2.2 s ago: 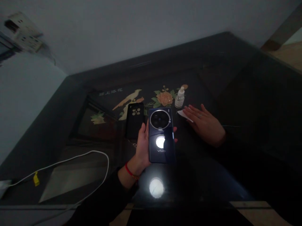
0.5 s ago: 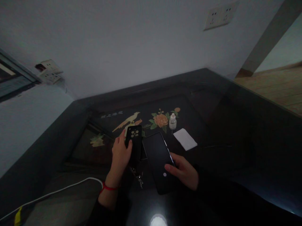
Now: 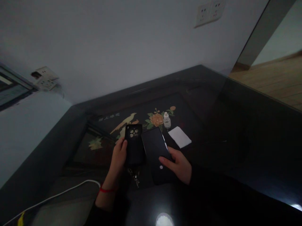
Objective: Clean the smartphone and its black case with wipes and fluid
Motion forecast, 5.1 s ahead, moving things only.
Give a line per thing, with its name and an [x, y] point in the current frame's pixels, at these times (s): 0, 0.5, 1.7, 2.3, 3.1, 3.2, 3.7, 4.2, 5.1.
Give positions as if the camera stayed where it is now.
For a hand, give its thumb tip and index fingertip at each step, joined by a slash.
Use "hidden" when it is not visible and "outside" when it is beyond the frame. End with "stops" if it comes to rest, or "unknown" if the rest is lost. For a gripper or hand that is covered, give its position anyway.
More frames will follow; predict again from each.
dark blue smartphone: [158, 155] [160, 148] [156, 149] [155, 150] [156, 153] [156, 153] [142, 144] [144, 144] [149, 147]
black phone case with charm: [135, 145] [146, 148] [143, 150] [155, 151] [156, 155] [155, 155] [142, 145] [144, 145] [149, 148]
left hand: [126, 140]/[129, 138] [148, 146]/[147, 140] [146, 149]/[142, 140] [147, 149]/[143, 140] [158, 156]/[145, 140] [158, 155]/[145, 139] [144, 147]/[129, 135] [145, 148]/[130, 135] [148, 150]/[137, 135]
right hand: [158, 157]/[155, 156] [162, 149]/[160, 137] [161, 149]/[162, 135] [165, 146]/[160, 129] [164, 150]/[161, 131] [164, 149]/[161, 131] [157, 158]/[154, 156] [157, 158]/[158, 158] [161, 149]/[159, 143]

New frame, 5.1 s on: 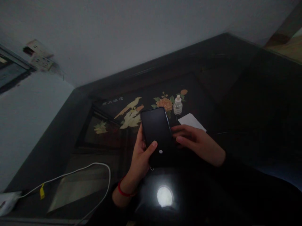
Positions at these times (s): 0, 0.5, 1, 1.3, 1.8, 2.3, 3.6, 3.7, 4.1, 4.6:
dark blue smartphone: [158, 136] [173, 148] [174, 148] [176, 148] [176, 140] [159, 128] [166, 128] stops
black phone case with charm: [158, 137] [173, 148] [174, 149] [175, 149] [176, 140] [159, 129] [166, 129] stops
white wipe: [192, 122] [192, 122] [192, 122] [192, 122] [192, 122] [192, 122] [192, 122] [192, 122] [192, 127] [181, 128]
left hand: [157, 140]/[144, 121] [170, 152]/[162, 127] [172, 152]/[163, 128] [170, 149]/[164, 131] [168, 146]/[168, 142] [156, 136]/[154, 133] [160, 136]/[156, 127] [161, 137]/[156, 128] [155, 136]/[152, 122] [159, 141]/[157, 125]
right hand: [173, 140]/[169, 132] [185, 126]/[178, 124] [186, 126]/[179, 123] [189, 124]/[184, 118] [193, 118]/[188, 114] [173, 150]/[172, 126] [176, 139]/[173, 122] [175, 139]/[172, 123] [202, 128]/[193, 121] [187, 136]/[182, 126]

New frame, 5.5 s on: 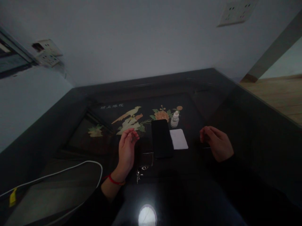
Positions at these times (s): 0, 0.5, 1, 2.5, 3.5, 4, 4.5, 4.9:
left hand: [132, 133]/[133, 131] [136, 134]/[136, 131] [151, 142]/[150, 133] [161, 159]/[154, 132] [161, 161]/[154, 133] [168, 135]/[169, 125] [178, 123]/[173, 119] [176, 122]/[174, 117]
right hand: [204, 126]/[201, 133] [202, 127]/[199, 133] [188, 135]/[184, 134] [173, 143]/[168, 133] [178, 145]/[168, 136] [185, 119]/[183, 116] [174, 114]/[175, 109] [174, 114]/[173, 112]

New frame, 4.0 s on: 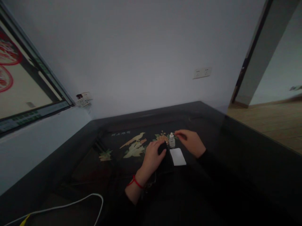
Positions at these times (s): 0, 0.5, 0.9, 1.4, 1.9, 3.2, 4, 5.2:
white dropper cap: [172, 135] [171, 134] [170, 134] [170, 133] [175, 123] [173, 129] [171, 135] [171, 135]
left hand: [164, 150]/[165, 143] [172, 142]/[169, 139] stops
right hand: [175, 137]/[174, 135] [168, 135]/[170, 132] [169, 135]/[168, 134] [170, 133]/[169, 134] [174, 121]/[174, 122] [173, 128]/[172, 129] [171, 134]/[169, 135] [171, 134]/[172, 134]

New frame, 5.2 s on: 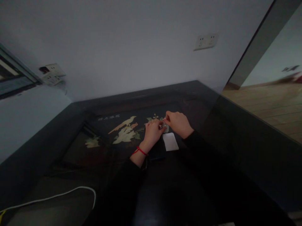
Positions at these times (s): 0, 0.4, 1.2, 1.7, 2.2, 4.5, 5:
dark blue smartphone: [158, 150] [158, 150] [144, 140] [152, 142] [148, 147] [146, 150] [148, 153]
black phone case with charm: hidden [155, 144] [144, 142] [152, 144] [148, 149] [146, 150] [147, 152]
left hand: [166, 127]/[164, 124] [146, 135]/[147, 130] [139, 142]/[136, 134] [138, 144]/[140, 143] [134, 144]/[135, 145] [129, 145]/[131, 151] unknown
right hand: [165, 119]/[167, 119] [169, 130]/[172, 137] [158, 144]/[154, 145] [167, 142]/[166, 138] [167, 153]/[162, 143] [166, 161]/[160, 145] [166, 160]/[162, 147]

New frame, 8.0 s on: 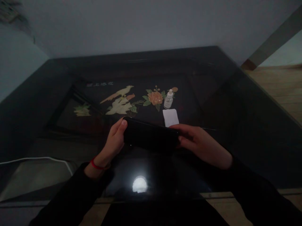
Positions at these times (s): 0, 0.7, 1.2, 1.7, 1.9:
dark blue smartphone: [151, 135] [149, 121] [147, 140] [152, 141] [160, 127]
black phone case with charm: [151, 135] [148, 119] [145, 138] [149, 122] [135, 124]
left hand: [128, 121]/[130, 126] [131, 123]/[131, 121] [117, 130]/[145, 119] [141, 132]/[145, 120] [134, 126]/[129, 111]
right hand: [179, 140]/[167, 134] [175, 117]/[172, 109] [168, 120]/[163, 117] [171, 124]/[166, 117] [179, 109]/[174, 101]

